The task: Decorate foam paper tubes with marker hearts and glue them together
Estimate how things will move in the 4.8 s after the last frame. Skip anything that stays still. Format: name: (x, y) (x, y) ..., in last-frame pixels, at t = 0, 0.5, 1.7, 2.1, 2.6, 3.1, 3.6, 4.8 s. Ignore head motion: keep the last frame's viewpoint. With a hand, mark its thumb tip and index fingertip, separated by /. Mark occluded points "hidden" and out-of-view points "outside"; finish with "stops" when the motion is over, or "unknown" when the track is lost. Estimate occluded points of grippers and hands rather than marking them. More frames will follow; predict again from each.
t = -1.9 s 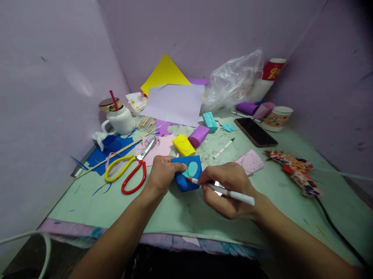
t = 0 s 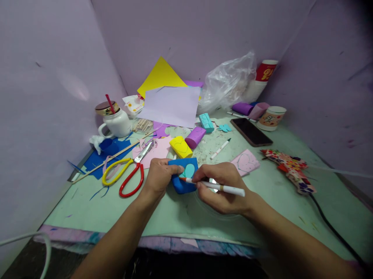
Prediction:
blue foam tube: (184, 175) (183, 174) (188, 169) (191, 161) (189, 159) (187, 158) (187, 159) (199, 165)
white marker with orange tip: (213, 186) (224, 180) (217, 154) (225, 151) (242, 145) (247, 153) (234, 161) (235, 153)
teal foam heart cutout: (187, 172) (185, 172) (176, 152) (167, 154) (160, 156) stops
left hand: (184, 169)/(178, 173) (183, 168)/(179, 169) (177, 151)/(176, 158) (170, 148)/(165, 141) (202, 176)/(192, 160) (199, 175)/(192, 161) (200, 176)/(194, 164) (204, 184)/(197, 172)
right hand: (200, 186)/(195, 187) (210, 181)/(206, 185) (200, 159)/(201, 150) (206, 152)/(207, 143) (228, 133)/(217, 131) (220, 153)/(215, 157) (211, 162)/(207, 164) (216, 151)/(213, 145)

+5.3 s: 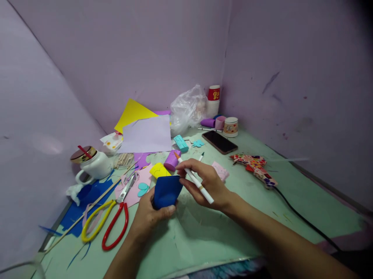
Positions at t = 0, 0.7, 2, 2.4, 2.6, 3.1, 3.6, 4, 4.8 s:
blue foam tube: (167, 191) (167, 201) hidden (175, 228) (176, 220) (172, 201) (176, 193) (172, 191) (168, 189)
white marker with orange tip: (195, 180) (197, 196) (180, 221) (186, 226) (188, 218) (211, 186) (201, 177) (203, 179) (205, 176)
left hand: (178, 206)/(173, 191) (161, 204)/(170, 190) unknown
right hand: (183, 181)/(176, 172) (178, 201)/(180, 191) (178, 228)/(197, 231) (179, 235)/(198, 238) (178, 226)/(184, 232) (189, 183)/(182, 167) (181, 185)/(181, 167) (184, 174)/(183, 161) (186, 179)/(183, 177)

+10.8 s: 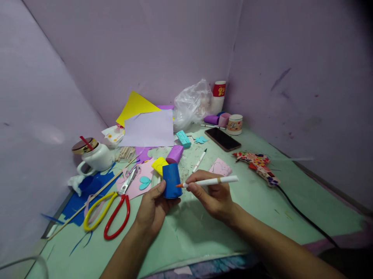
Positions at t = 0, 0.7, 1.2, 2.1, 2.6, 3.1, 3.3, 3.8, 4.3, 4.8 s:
blue foam tube: (171, 181) (172, 180) (172, 180) (169, 186) (164, 193) (165, 195) (167, 193) (169, 197) (172, 203) (174, 205)
white marker with orange tip: (207, 182) (207, 177) (212, 174) (201, 195) (209, 191) (247, 206) (249, 204) (234, 202) stops
floral patterned hot glue gun: (258, 164) (258, 164) (258, 164) (258, 164) (258, 164) (258, 164) (258, 164) (260, 162) (272, 157) (211, 180)
left hand: (170, 180)/(173, 180) (168, 179)/(172, 180) (166, 180)/(169, 177) (162, 181)/(160, 173) (160, 183)/(158, 174) (162, 185)/(161, 179) (163, 183)/(161, 179) (167, 183)/(165, 177) (173, 189)/(172, 180) (176, 193)/(173, 182)
right hand: (188, 186)/(184, 186) (190, 180)/(188, 185) (197, 169)/(194, 161) (177, 189)/(187, 185) (185, 181)/(191, 185) (244, 200)/(230, 191) (249, 200)/(235, 189) (266, 163)/(272, 171) (267, 166)/(261, 168) (211, 193)/(207, 194)

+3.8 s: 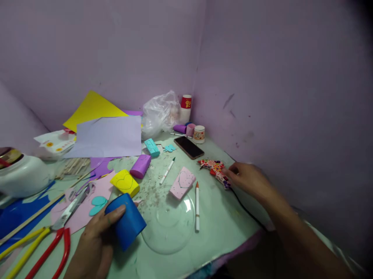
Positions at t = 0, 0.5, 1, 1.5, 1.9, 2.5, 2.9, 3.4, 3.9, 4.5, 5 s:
blue foam tube: (126, 222) (129, 230) (132, 231) (132, 230) (132, 232) (133, 230) (133, 231) (136, 233) (137, 231) (130, 231) (130, 229)
floral patterned hot glue gun: (216, 170) (224, 165) (174, 194) (165, 200) (165, 200) (170, 200) (170, 201) (171, 201) (165, 202) (186, 189) (230, 169)
left hand: (125, 204)/(123, 197) (131, 212)/(132, 200) (134, 215)/(134, 201) (136, 213)/(136, 203) (137, 215)/(134, 202) (138, 216)/(136, 205) (139, 215)/(136, 205) (140, 217)/(135, 206) (141, 217)/(137, 207) (137, 212)/(135, 202) (137, 206)/(133, 202)
right hand: (220, 171)/(225, 177) (221, 173)/(217, 176) (172, 210)/(169, 211) (162, 214)/(156, 204) (162, 214)/(157, 207) (168, 215)/(170, 219) (169, 217)/(164, 207) (171, 217)/(162, 201) (162, 219)/(153, 204) (183, 206)/(188, 208) (228, 172)/(228, 174)

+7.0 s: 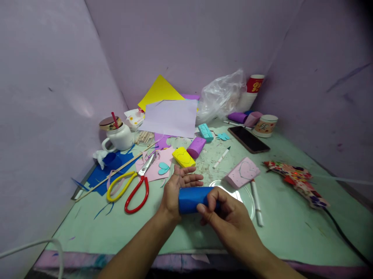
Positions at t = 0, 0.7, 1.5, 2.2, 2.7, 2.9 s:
blue foam tube: (197, 200) (197, 197) (183, 206) (197, 171) (201, 175) (196, 175)
left hand: (176, 165)/(194, 169) (154, 158)/(165, 159) (155, 159)/(165, 161) (166, 160)/(170, 161) unknown
right hand: (198, 204)/(211, 211) (203, 216)/(197, 224) (195, 224)/(189, 232) (205, 166)/(210, 161) (205, 173)/(204, 168) (202, 182)/(199, 167)

